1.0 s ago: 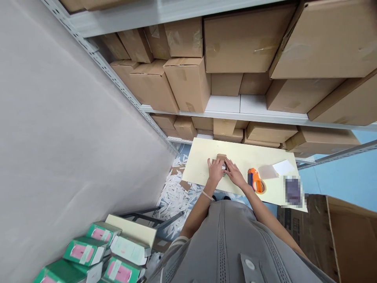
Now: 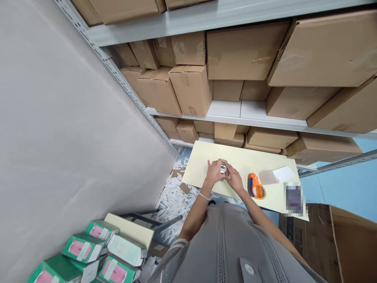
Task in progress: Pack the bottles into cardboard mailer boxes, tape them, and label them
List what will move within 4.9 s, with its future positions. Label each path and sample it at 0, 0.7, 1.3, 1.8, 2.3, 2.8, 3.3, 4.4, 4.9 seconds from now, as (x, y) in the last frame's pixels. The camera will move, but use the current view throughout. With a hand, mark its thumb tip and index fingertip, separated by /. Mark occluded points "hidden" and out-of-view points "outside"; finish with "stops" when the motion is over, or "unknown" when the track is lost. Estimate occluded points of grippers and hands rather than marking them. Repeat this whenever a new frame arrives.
white bottle with metal lid and green strap: (223, 169) (219, 149) (232, 158) (234, 164) (232, 163) (238, 162) (233, 161) (237, 158) (237, 152)
left hand: (225, 172)/(223, 165) (207, 145)/(200, 141) (210, 151)/(213, 146) (228, 173)/(215, 144) (226, 168)/(217, 147) (248, 173)/(235, 149) (235, 163)/(222, 143) (224, 156)/(234, 159) (207, 148)/(214, 153)
right hand: (226, 176)/(225, 164) (233, 167)/(239, 153) (246, 165)/(248, 158) unknown

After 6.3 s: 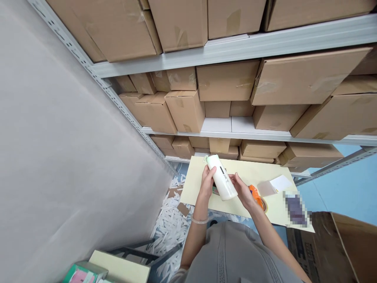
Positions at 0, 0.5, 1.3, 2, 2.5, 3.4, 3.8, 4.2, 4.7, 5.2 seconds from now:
white bottle with metal lid and green strap: (221, 178) (227, 181) (229, 169) (221, 176) (218, 183) stops
left hand: (217, 167)/(216, 165) (229, 177)/(222, 165) (214, 177)/(214, 169) (213, 181)/(215, 175) (213, 181)/(216, 175) (215, 181)/(216, 174) (214, 184)/(216, 176) stops
right hand: (233, 174)/(225, 178) (235, 178)/(233, 170) (230, 168)/(239, 159) (221, 179)/(222, 168) (222, 188)/(217, 179) (222, 186)/(226, 171) (223, 185)/(225, 172) (223, 184)/(222, 174) (222, 182)/(224, 173) (222, 188)/(223, 178)

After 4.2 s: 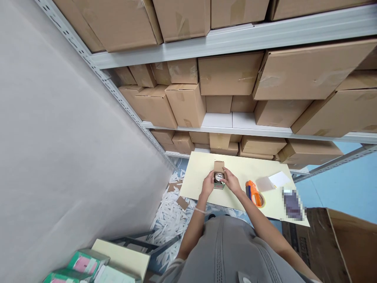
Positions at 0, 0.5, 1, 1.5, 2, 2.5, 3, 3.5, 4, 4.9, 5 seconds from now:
left hand: (213, 179)/(215, 170) (213, 179)/(214, 170) (213, 179)/(213, 170) (215, 179)/(212, 168) (214, 175)/(214, 170) (221, 183)/(217, 171) (222, 182)/(224, 180) (218, 180)/(220, 181) (221, 181)/(222, 180) (217, 180)/(214, 169) (217, 180)/(212, 169)
right hand: (222, 179)/(222, 169) (222, 177)/(223, 168) (221, 182)/(222, 173) (222, 181)/(223, 172) (225, 174)/(224, 173) (228, 182)/(227, 183) (224, 180)/(225, 185) (225, 181)/(224, 184) (227, 183)/(226, 185) (223, 179)/(223, 176) (223, 179)/(224, 173)

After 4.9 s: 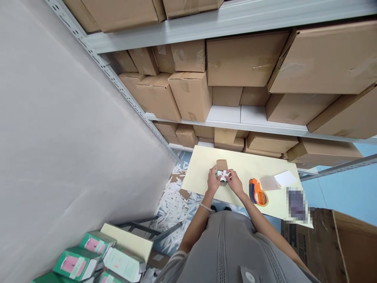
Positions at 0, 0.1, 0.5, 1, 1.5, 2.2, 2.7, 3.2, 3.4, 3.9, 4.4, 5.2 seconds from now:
small green and white product box: (222, 175) (222, 176) (223, 175) (223, 177) (222, 177) (222, 177) (226, 176) (221, 176) (213, 163) (203, 156) stops
left hand: (220, 177)/(217, 166) (220, 177)/(216, 166) (222, 176)/(221, 170) (219, 177)/(221, 173) (221, 181)/(222, 174) (220, 182)/(222, 176) (225, 183)/(228, 176) (219, 175)/(213, 167) (210, 162)/(206, 156) (199, 152)/(196, 148) (183, 154)/(181, 149) outside/(84, 282)
right hand: (227, 177)/(226, 174) (226, 176)/(228, 170) (227, 178)/(224, 168) (230, 180)/(225, 172) (227, 180)/(225, 175) (227, 178)/(225, 176) (227, 178)/(227, 173) (224, 173)/(222, 173) (215, 162)/(213, 162) (204, 154)/(203, 156) (217, 153)/(218, 148) (210, 164)/(208, 150)

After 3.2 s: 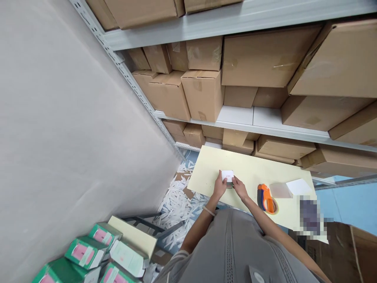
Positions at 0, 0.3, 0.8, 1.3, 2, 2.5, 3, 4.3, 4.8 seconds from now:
small green and white product box: (228, 178) (220, 165) (209, 156) stops
left hand: (227, 178)/(220, 169) (218, 164)/(214, 157) (207, 152)/(204, 149) (191, 154)/(189, 149) outside/(94, 276) unknown
right hand: (232, 177)/(229, 176) (223, 164)/(221, 164) (211, 155)/(210, 157) (226, 156)/(227, 150) (221, 167)/(219, 152) (154, 277)/(140, 251) outside unknown

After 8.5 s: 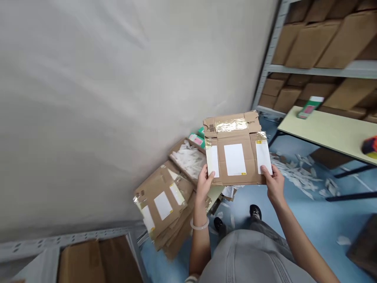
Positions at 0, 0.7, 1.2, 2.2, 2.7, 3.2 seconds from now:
flat cardboard mailer with white labels: (236, 151) (352, 145) outside (365, 106) (369, 112) (369, 116)
left hand: (215, 171)/(212, 162) (324, 150)/(310, 145) (365, 116)/(353, 115) (361, 108)/(364, 105) (367, 113)/(366, 114) (369, 111)/(365, 113)
right hand: (262, 167)/(261, 165) outside outside (370, 106)/(361, 111) (367, 110)/(363, 114) (375, 116)/(372, 117)

